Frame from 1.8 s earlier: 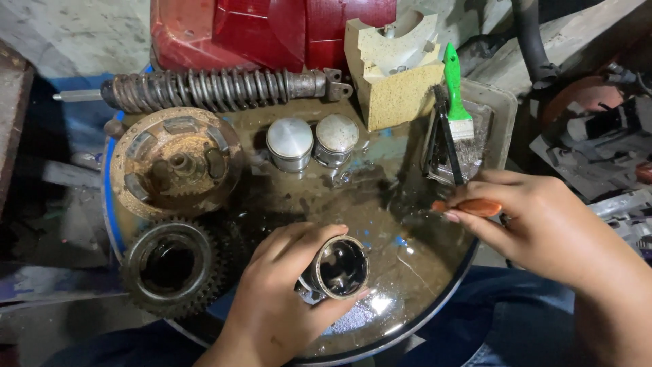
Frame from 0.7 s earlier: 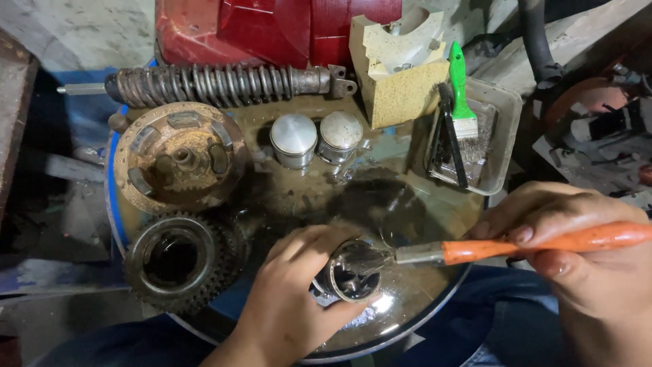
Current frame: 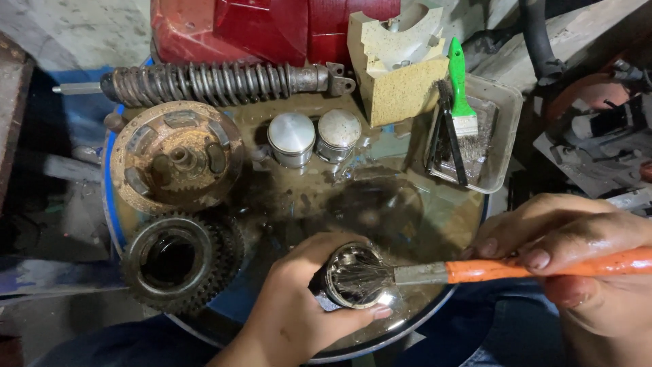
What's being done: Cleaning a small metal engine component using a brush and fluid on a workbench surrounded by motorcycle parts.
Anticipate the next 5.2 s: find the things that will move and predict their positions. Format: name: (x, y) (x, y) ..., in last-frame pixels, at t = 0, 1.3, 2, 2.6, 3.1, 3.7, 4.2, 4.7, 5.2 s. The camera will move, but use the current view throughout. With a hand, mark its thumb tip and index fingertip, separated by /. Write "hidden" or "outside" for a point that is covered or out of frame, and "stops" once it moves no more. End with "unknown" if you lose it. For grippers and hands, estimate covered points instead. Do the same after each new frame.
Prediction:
hollow cylindrical metal engine part: (350, 277) (379, 267) (407, 267) (359, 281) (353, 276) stops
orange-handled paintbrush: (499, 270) (518, 264) (521, 262) (415, 316) (403, 315) (411, 311) (407, 316) (400, 314) (401, 316)
left hand: (384, 311)/(367, 248) (395, 286)/(379, 231) (413, 289)/(410, 230) (355, 304)/(361, 242) (349, 298)/(359, 240) (349, 300)/(361, 240) (344, 296)/(361, 238) (337, 295)/(360, 237) (349, 295)/(360, 239)
right hand: (562, 282)/(521, 258) (603, 285)/(567, 259) (572, 292)/(542, 266) (409, 340)/(400, 322) (397, 342)/(387, 321) (417, 335)/(396, 313) (404, 340)/(395, 322) (402, 344)/(394, 326) (403, 348)/(383, 319)

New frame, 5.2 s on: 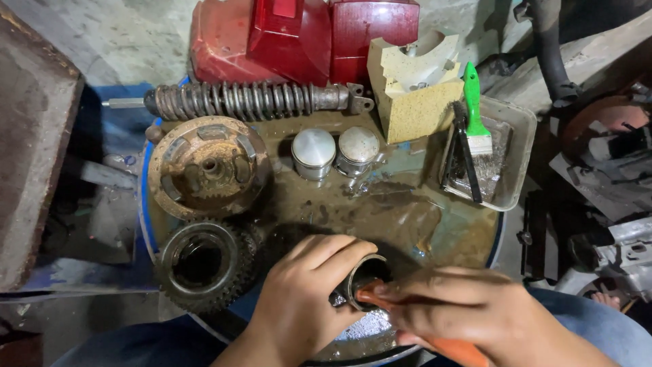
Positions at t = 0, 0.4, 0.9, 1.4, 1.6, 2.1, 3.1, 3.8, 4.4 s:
orange-handled paintbrush: (410, 318) (412, 319) (421, 311) (432, 308) (415, 324) (421, 313) (417, 314) (419, 300) (409, 321)
left hand: (359, 301)/(372, 248) (358, 304)/(369, 246) (367, 307)/(373, 248) (365, 309)/(373, 249) (369, 307)/(373, 250) (366, 313)/(376, 255) (357, 307)/(367, 246) (357, 302)/(363, 244) (362, 312)/(372, 255)
right hand: (410, 347)/(392, 321) (408, 347)/(392, 318) (415, 340)/(385, 305) (439, 351)/(403, 313) (430, 357)/(400, 326) (412, 340)/(390, 309) (420, 341)/(397, 316) (412, 330)/(392, 301) (416, 353)/(385, 318)

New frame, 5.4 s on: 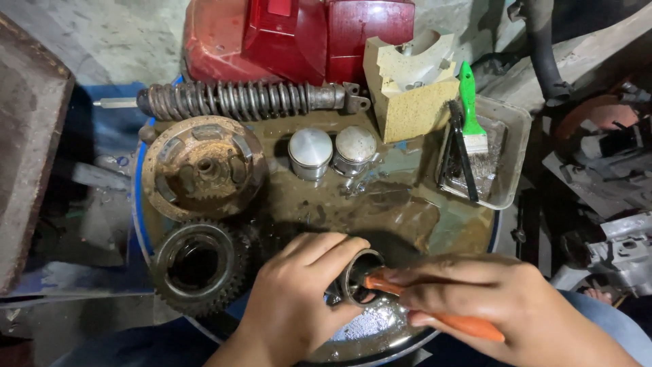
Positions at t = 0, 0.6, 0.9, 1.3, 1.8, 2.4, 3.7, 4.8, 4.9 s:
orange-handled paintbrush: (421, 302) (408, 316) (408, 317) (409, 317) (409, 313) (423, 306) (410, 312) (418, 299) (413, 305)
right hand: (413, 331)/(391, 299) (405, 340)/(394, 325) (407, 345)/(382, 318) (411, 342)/(393, 319) (419, 343)/(382, 311) (420, 335)/(393, 305) (412, 336)/(381, 309) (410, 321)/(382, 294) (412, 327)/(381, 300)

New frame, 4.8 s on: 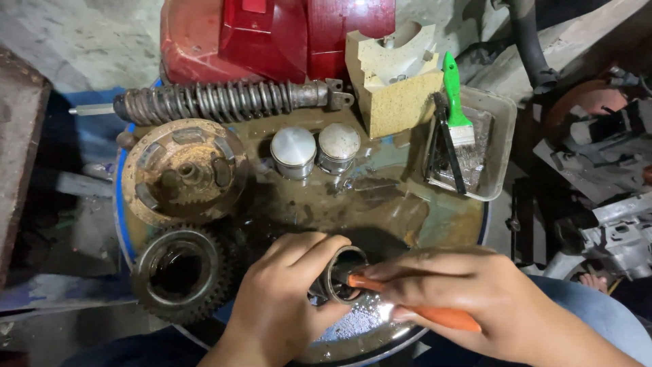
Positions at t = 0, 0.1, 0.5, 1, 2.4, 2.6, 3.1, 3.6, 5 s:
hollow cylindrical metal engine part: (342, 275) (345, 276) (344, 278) (342, 280) (344, 283) (344, 283) (340, 279) (339, 277) (332, 264)
orange-handled paintbrush: (401, 298) (397, 304) (394, 306) (434, 305) (498, 273) (510, 279) (502, 290) (502, 285) (492, 287)
left hand: (340, 305)/(345, 245) (337, 306)/(344, 242) (337, 306)/(345, 247) (334, 301)/(347, 244) (354, 304)/(353, 247) (352, 304)/(354, 249) (348, 299)/(348, 238) (343, 283)/(343, 239) (355, 281)/(337, 233)
right hand: (394, 320)/(366, 295) (395, 327)/(365, 300) (390, 331)/(361, 302) (426, 335)/(407, 303) (529, 295)/(504, 275) (551, 308)/(508, 288) (534, 322)/(506, 294) (538, 313)/(506, 291) (492, 311)/(472, 275)

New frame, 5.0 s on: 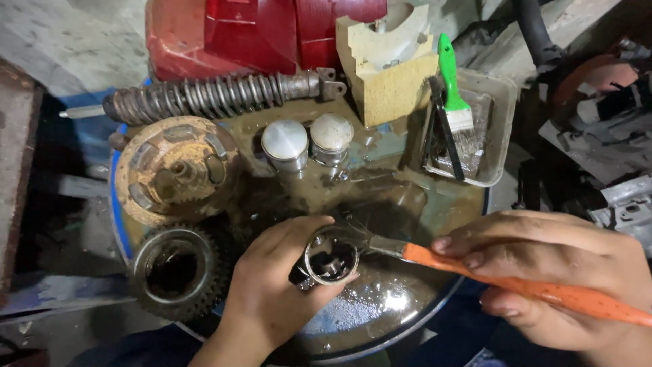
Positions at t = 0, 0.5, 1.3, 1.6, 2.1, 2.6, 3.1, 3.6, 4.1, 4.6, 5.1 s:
hollow cylindrical metal engine part: (327, 257) (332, 263) (334, 263) (329, 259) (327, 259) (299, 236) (301, 238) (319, 250) (342, 264) stops
orange-handled paintbrush: (484, 276) (477, 274) (471, 271) (467, 270) (472, 265) (472, 260) (468, 259) (435, 279) (384, 302) (381, 306) (378, 293)
left hand: (351, 273)/(331, 226) (353, 276)/(336, 230) (354, 277)/(338, 228) (353, 278)/(333, 226) (355, 280)/(332, 232) (335, 251)/(309, 216) (338, 254)/(314, 217) (348, 268)/(328, 222) (325, 290)/(341, 231) (349, 291)/(348, 237) (338, 295)/(346, 236)
right hand: (484, 301)/(465, 264) (478, 301)/(458, 265) (476, 295)/(451, 254) (470, 296)/(445, 251) (479, 290)/(454, 247) (475, 285)/(452, 236) (472, 283)/(448, 236) (437, 310)/(419, 277) (389, 334)/(375, 313) (382, 333)/(364, 309) (379, 314)/(355, 296)

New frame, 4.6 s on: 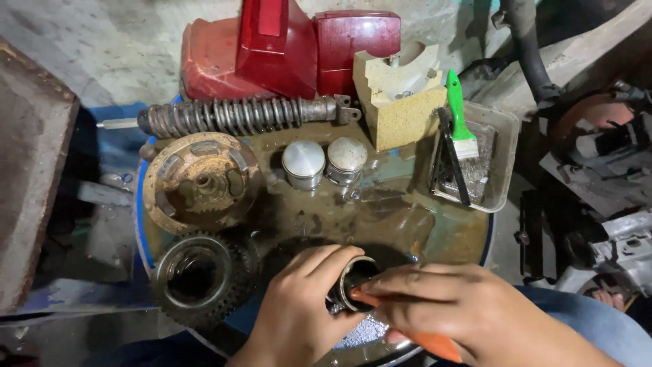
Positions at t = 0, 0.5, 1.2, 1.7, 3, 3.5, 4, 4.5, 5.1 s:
orange-handled paintbrush: (395, 317) (391, 305) (401, 308) (404, 307) (390, 318) (398, 310) (392, 309) (398, 302) (402, 310)
right hand: (396, 341)/(378, 320) (393, 324)/(369, 308) (394, 327)/(370, 312) (398, 326)/(377, 311) (379, 338)/(383, 326) (389, 329)/(375, 316) (387, 328)/(374, 313) (392, 326)/(376, 309) (397, 334)/(383, 316)

